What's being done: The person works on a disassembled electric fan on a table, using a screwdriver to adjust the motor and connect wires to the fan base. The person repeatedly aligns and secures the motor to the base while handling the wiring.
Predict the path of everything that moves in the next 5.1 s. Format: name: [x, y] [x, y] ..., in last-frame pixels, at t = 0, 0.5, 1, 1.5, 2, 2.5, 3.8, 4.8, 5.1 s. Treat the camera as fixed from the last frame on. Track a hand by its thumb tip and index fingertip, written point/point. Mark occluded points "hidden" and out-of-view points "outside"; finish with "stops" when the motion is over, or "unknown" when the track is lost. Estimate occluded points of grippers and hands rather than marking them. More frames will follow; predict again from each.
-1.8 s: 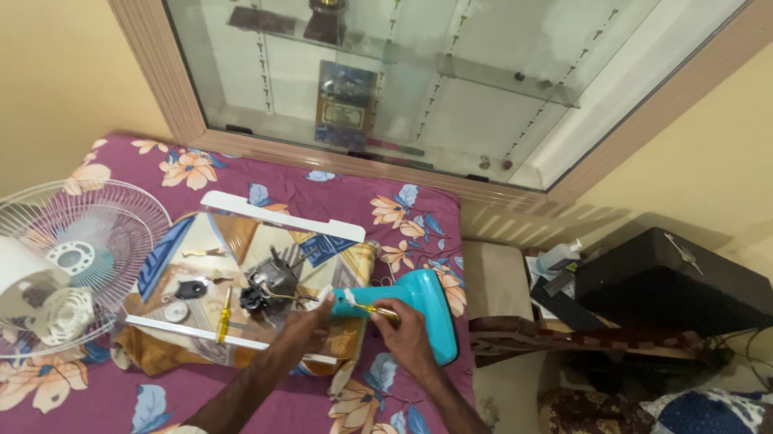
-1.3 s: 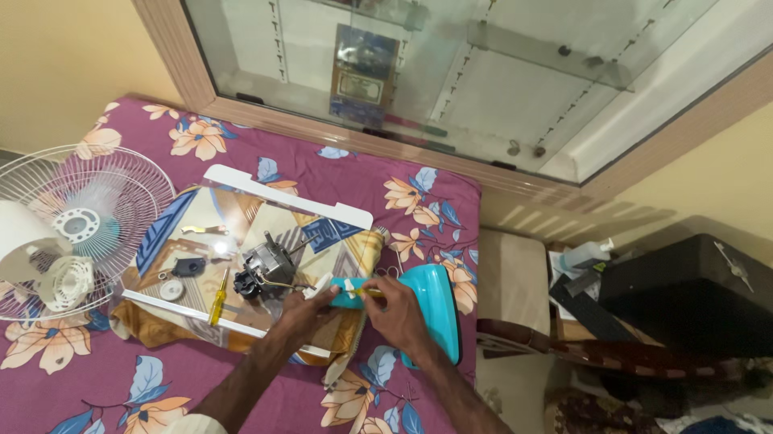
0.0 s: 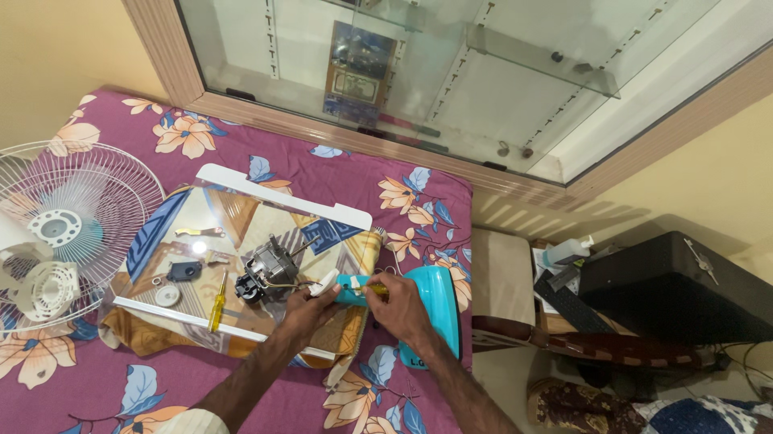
right hand: [365, 288]/[368, 283] [356, 283]/[360, 279] [351, 283]/[364, 277] [360, 277]/[373, 270] [359, 282]/[376, 276] [356, 287]/[378, 280] [357, 282]/[375, 275] [357, 278]/[362, 270] [351, 280]/[363, 276]

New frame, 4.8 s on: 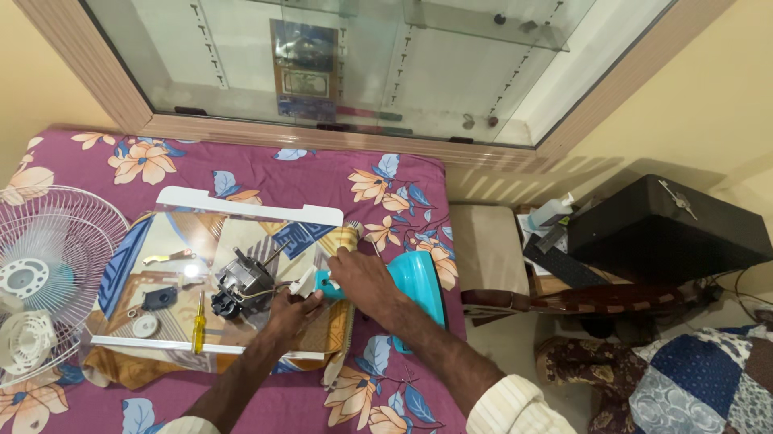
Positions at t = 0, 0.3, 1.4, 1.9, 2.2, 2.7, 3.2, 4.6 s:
left hand: [322, 290]/[317, 283] [323, 290]/[316, 283] [301, 269]/[330, 280] [302, 275]/[330, 279] [304, 275]/[327, 279] [313, 272]/[326, 280] [312, 274]/[326, 281] [303, 269]/[322, 280]
right hand: [333, 276]/[337, 266] [328, 279]/[339, 272] [334, 287]/[340, 280] [349, 290]/[334, 277] [347, 295]/[328, 280] [338, 284]/[335, 285] [355, 272]/[356, 246] [357, 312]/[357, 265]

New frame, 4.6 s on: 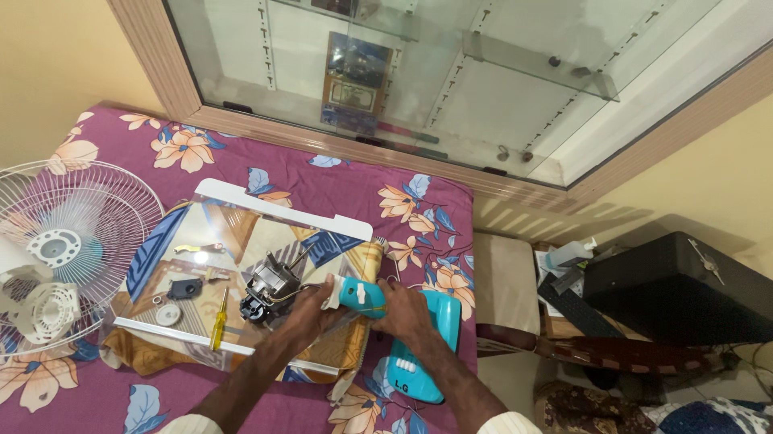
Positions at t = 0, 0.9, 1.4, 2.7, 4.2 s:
small yellow-handled screwdriver: [374, 310] [374, 311] [367, 291] hidden hidden
left hand: [328, 278]/[344, 291] [333, 298]/[335, 293] stops
right hand: [374, 329]/[381, 281] [368, 330]/[369, 282] [368, 299]/[368, 285] [353, 314]/[366, 290] [367, 301]/[361, 280]

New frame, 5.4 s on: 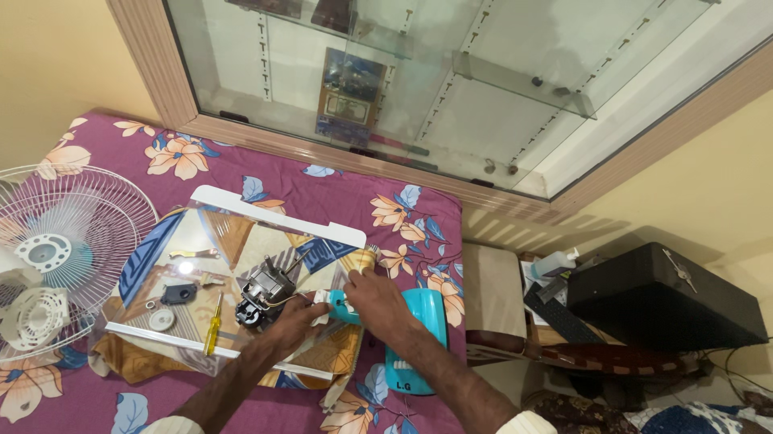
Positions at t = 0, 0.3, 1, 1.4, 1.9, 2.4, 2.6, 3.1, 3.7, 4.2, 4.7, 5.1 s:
left hand: [330, 305]/[337, 301] [330, 307]/[338, 300] [330, 308]/[339, 300] [330, 307]/[338, 302] [329, 302]/[328, 313] [328, 301]/[327, 312] [324, 300]/[319, 308] [325, 300]/[326, 310] [324, 300]/[328, 313] [323, 294]/[323, 303] [326, 306]/[325, 310] [321, 307]/[321, 312]
right hand: [359, 301]/[352, 295] [354, 304]/[350, 299] [350, 303]/[343, 293] [357, 314]/[353, 305] [360, 288]/[380, 298] [361, 325]/[353, 286] [355, 329]/[354, 290] [358, 307]/[354, 298] [348, 325]/[351, 289] [350, 325]/[355, 293] [349, 321]/[354, 286] [350, 320]/[354, 284]

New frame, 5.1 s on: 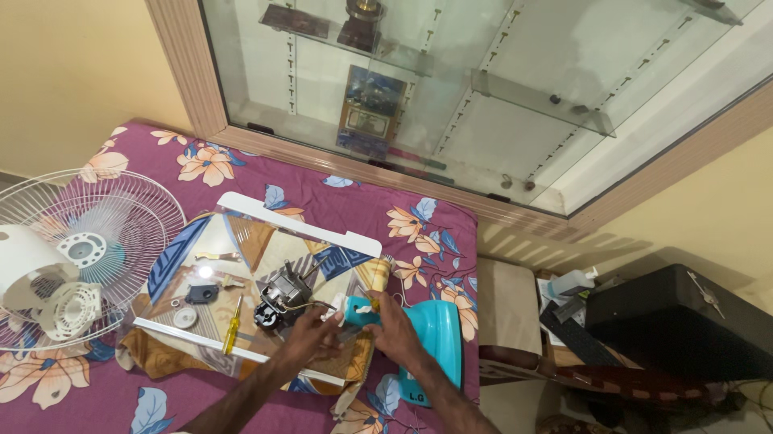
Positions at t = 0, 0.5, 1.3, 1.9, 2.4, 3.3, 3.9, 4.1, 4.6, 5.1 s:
left hand: [337, 313]/[336, 319] [341, 320]/[334, 315] [319, 295]/[330, 304] [331, 308]/[326, 307] [343, 326]/[338, 309] [350, 320]/[351, 319] [339, 318]/[341, 323] [344, 320]/[346, 320] [343, 332]/[339, 319] [339, 343]/[336, 325]
right hand: [364, 328]/[370, 293] [362, 303]/[374, 302] [360, 310]/[375, 302] [359, 313]/[375, 297] [365, 313]/[365, 301] [376, 330]/[382, 302] [361, 322]/[380, 301] [363, 310]/[379, 301] [354, 316]/[377, 295] [354, 309]/[374, 299]

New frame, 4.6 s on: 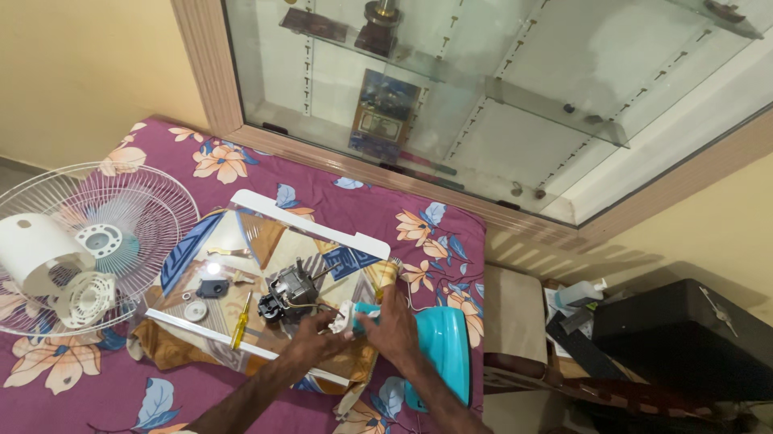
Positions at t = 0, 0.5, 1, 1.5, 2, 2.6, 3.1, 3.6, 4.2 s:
teal fan base with white neck joint: [435, 344] [435, 345] [434, 344] [434, 340] [438, 327] [444, 336] [462, 324] [474, 318] [454, 313]
small yellow-handled screwdriver: [379, 294] [382, 296] [392, 301] [387, 316] [387, 302] hidden hidden hidden hidden
left hand: [349, 332]/[346, 320] [345, 343]/[342, 326] [348, 339]/[346, 323] [341, 347]/[344, 324] [345, 340]/[347, 328] [344, 339]/[342, 317] [341, 316]/[346, 314] [346, 317]/[352, 315] [336, 325]/[343, 318]
right hand: [361, 317]/[384, 297] [361, 310]/[381, 301] [363, 302]/[382, 307] [390, 350]/[386, 313] [388, 331]/[389, 299] [388, 330]/[392, 299] [390, 327]/[403, 290] [389, 326]/[409, 284] [394, 328]/[397, 273]

